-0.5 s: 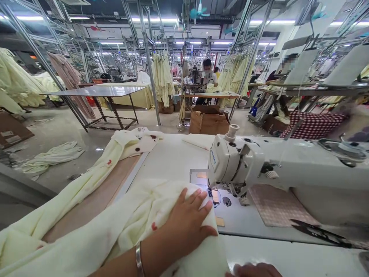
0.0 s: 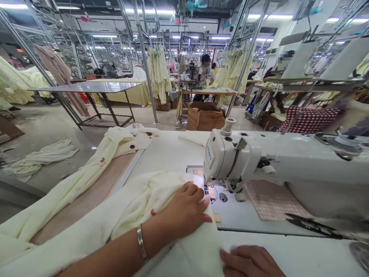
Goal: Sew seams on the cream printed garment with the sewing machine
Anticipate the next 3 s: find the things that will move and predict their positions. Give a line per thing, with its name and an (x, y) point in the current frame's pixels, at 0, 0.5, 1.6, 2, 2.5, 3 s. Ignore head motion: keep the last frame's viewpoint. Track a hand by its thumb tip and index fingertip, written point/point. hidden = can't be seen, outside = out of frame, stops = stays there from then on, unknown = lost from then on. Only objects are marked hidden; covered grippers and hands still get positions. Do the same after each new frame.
cream printed garment: (153, 215) (162, 233) (153, 211) (153, 198) (156, 190) (156, 180)
left hand: (214, 226)/(209, 201) outside/(230, 272) (219, 275)/(217, 225) (209, 229)/(204, 198) (205, 221)/(205, 210) (203, 196)/(200, 191)

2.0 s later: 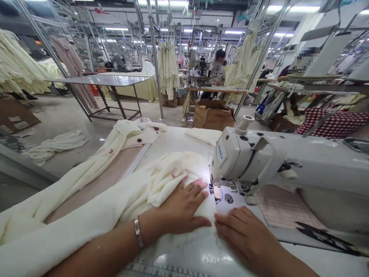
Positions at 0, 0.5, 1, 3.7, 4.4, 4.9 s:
cream printed garment: (159, 192) (162, 184) (162, 175) (105, 254) (153, 238) (142, 227)
left hand: (214, 228)/(210, 197) (210, 220)/(210, 209) (209, 195)/(206, 190) (203, 269)/(218, 274) (188, 184)/(188, 187) (199, 192)/(201, 193)
right hand: (226, 231)/(216, 230) (225, 224)/(216, 224) (223, 204)/(214, 201) unknown

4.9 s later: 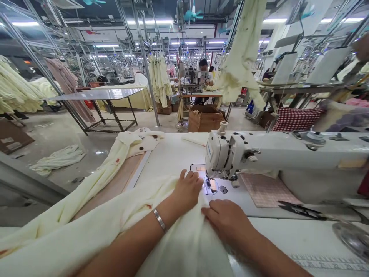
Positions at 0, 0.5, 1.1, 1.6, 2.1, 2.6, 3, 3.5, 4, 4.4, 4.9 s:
cream printed garment: (153, 219) (153, 216) (154, 211) (157, 206) (159, 207) (160, 203) (163, 192) (161, 188) stops
left hand: (198, 186)/(200, 187) (201, 200)/(204, 197) (215, 217)/(212, 194) (214, 210)/(213, 190) (213, 211)/(214, 210) (210, 200)/(212, 202) (208, 185)/(206, 187) (201, 177)/(204, 167) (201, 216)/(206, 200) (207, 213)/(205, 212) (202, 219)/(202, 217)
right hand: (215, 212)/(206, 211) (217, 219)/(212, 221) (222, 190)/(223, 192) (224, 185)/(224, 187) (220, 239)/(211, 239) (216, 229)/(208, 229) (215, 208)/(208, 207) (222, 189)/(223, 194) (213, 236)/(208, 211) (216, 231)/(211, 220) (212, 217)/(210, 221)

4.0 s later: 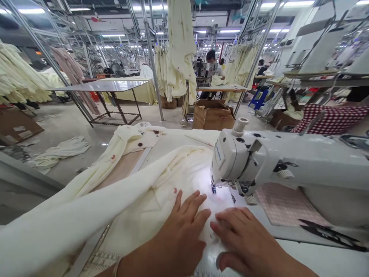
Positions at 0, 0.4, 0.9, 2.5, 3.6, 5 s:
cream printed garment: (159, 192) (159, 196) (157, 194) (162, 182) (180, 163) (160, 186)
left hand: (203, 233)/(211, 213) (211, 229)/(208, 227) (204, 235)/(204, 232) (210, 196)/(210, 188) unknown
right hand: (217, 261)/(212, 227) (220, 256)/(215, 239) (217, 235)/(214, 240) (221, 209)/(216, 202) (215, 219)/(214, 203) (218, 219)/(215, 218)

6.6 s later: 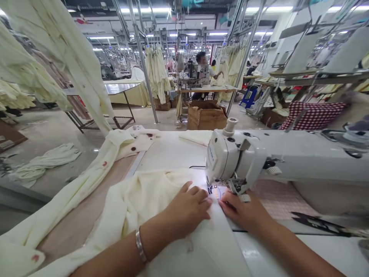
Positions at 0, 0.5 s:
right hand: (223, 200)/(223, 204) (226, 205)/(228, 212)

